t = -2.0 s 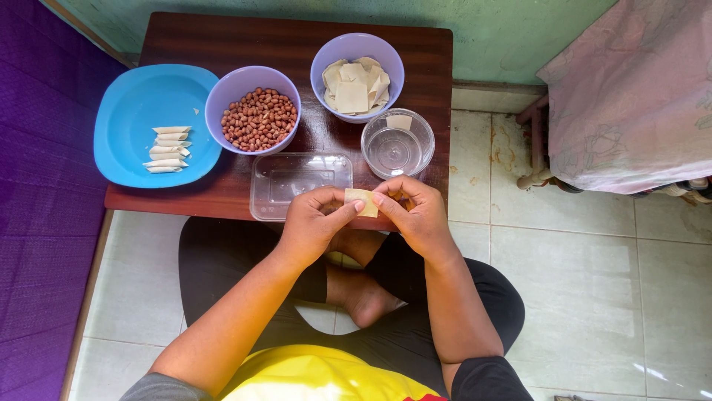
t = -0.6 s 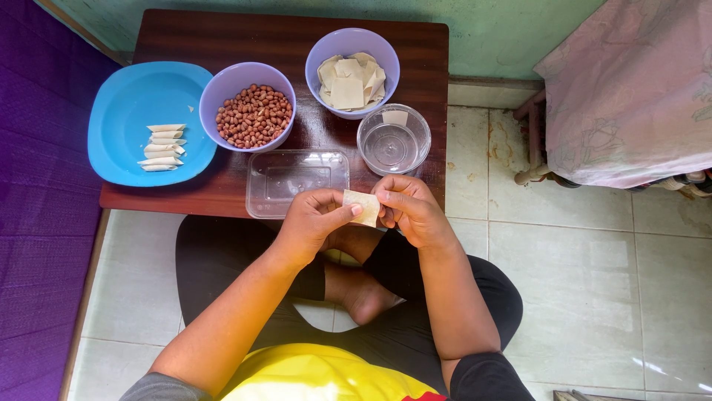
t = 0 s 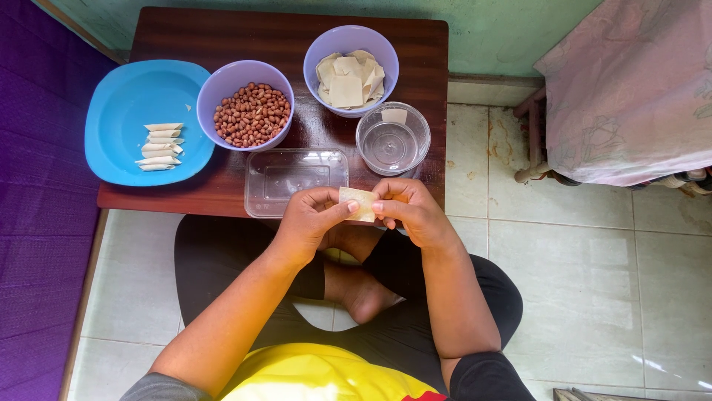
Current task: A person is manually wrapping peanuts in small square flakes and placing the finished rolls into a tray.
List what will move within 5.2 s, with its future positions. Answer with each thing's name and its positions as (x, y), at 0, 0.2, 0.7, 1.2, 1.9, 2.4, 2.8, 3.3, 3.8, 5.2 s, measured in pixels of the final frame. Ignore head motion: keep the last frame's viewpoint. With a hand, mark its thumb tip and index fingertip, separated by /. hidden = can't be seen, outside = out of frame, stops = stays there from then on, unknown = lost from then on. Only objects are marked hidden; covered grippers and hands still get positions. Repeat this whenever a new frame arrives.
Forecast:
small square dough wrapper: (358, 204) (358, 204) (351, 195) (350, 197) (353, 202) (363, 209) (364, 214) (367, 213) (359, 195) (305, 185)
left hand: (351, 207)/(350, 205) (352, 206)/(350, 206) (352, 198)/(347, 200) (356, 195)/(356, 196) (358, 201)/(353, 201) (364, 207)/(359, 208) (366, 218)/(364, 218) (364, 219)/(364, 217) (350, 202)/(350, 187) (299, 214)/(296, 198)
right hand: (375, 206)/(372, 207) (376, 202)/(370, 205) (364, 207)/(366, 190) (363, 210)/(362, 189) (363, 213)/(362, 184) (381, 199)/(382, 185) (372, 207)/(372, 180) (369, 206)/(368, 175) (380, 192)/(377, 194) (308, 227)/(308, 195)

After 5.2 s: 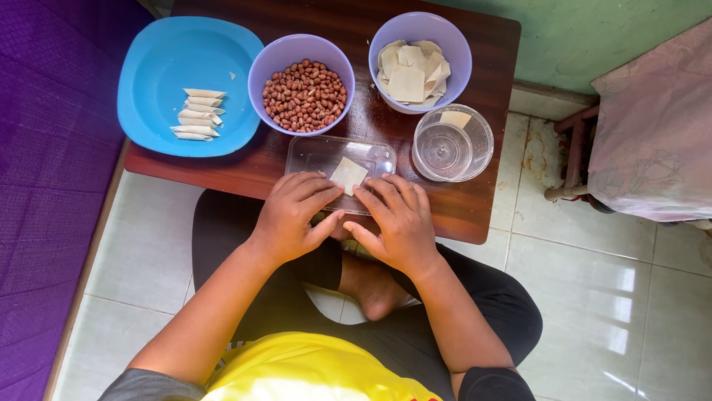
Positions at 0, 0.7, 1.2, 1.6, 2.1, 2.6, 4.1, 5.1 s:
reddish-brown peanut: hidden hidden hidden hidden (293, 102) (317, 180) hidden hidden
left hand: (341, 209)/(341, 192) (333, 208)/(333, 195) (271, 107)/(283, 107) (290, 112)/(295, 103) (274, 104)/(279, 101) (320, 184)/(317, 180) (333, 190)/(333, 189) (330, 187)/(328, 186)
right hand: (347, 223)/(353, 191) (348, 220)/(355, 199) (333, 150)/(324, 151) (306, 109)/(297, 102) (298, 111)/(290, 103) (330, 177)/(321, 179) (347, 196)/(343, 200) (339, 191)/(339, 187)

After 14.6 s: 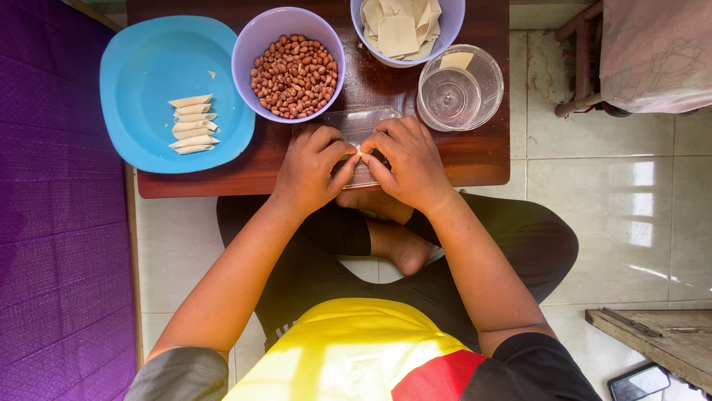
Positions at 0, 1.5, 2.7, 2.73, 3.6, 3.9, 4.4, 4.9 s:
small square dough wrapper: (358, 149) (361, 156) (388, 155) (391, 156) (430, 164) (426, 165) (435, 167) (447, 171)
left hand: (353, 158)/(351, 155) (352, 163)/(350, 161) (391, 171)/(380, 161) (394, 171)/(384, 161) (435, 185)/(428, 166) (429, 179)/(418, 162) (434, 182)/(424, 163) (451, 186)/(454, 158)
right hand: (364, 156)/(366, 150) (358, 165)/(363, 150) (403, 164)/(401, 154) (406, 164)/(404, 153) (438, 170)/(442, 171) (439, 174)/(443, 175) (441, 176)/(447, 179) (442, 181)/(453, 172)

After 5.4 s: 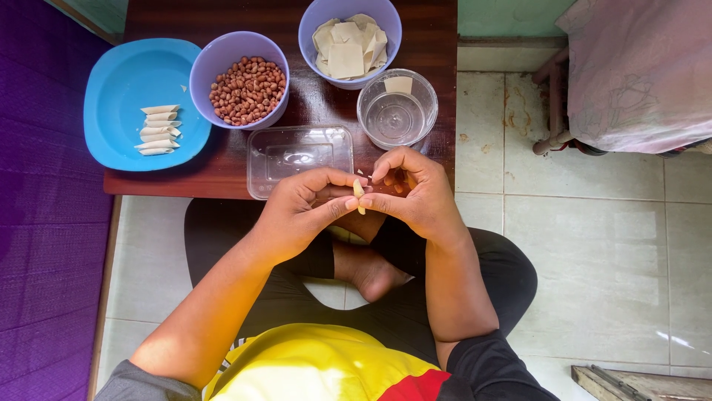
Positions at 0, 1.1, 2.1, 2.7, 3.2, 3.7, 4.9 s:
small square dough wrapper: (359, 196) (342, 156) (356, 142) (355, 153) (356, 171) (360, 180) (359, 189)
left hand: (355, 202)/(365, 183) (346, 164)/(342, 155) (363, 154)/(357, 144) (367, 170)/(361, 161) (372, 183)/(366, 170) (375, 193)/(364, 180) (368, 195)/(360, 183)
right hand: (360, 204)/(375, 184) (383, 135)/(395, 129) (389, 148)/(385, 119) (409, 206)/(366, 158) (409, 251)/(367, 179) (390, 250)/(366, 195) (397, 271)/(360, 196)

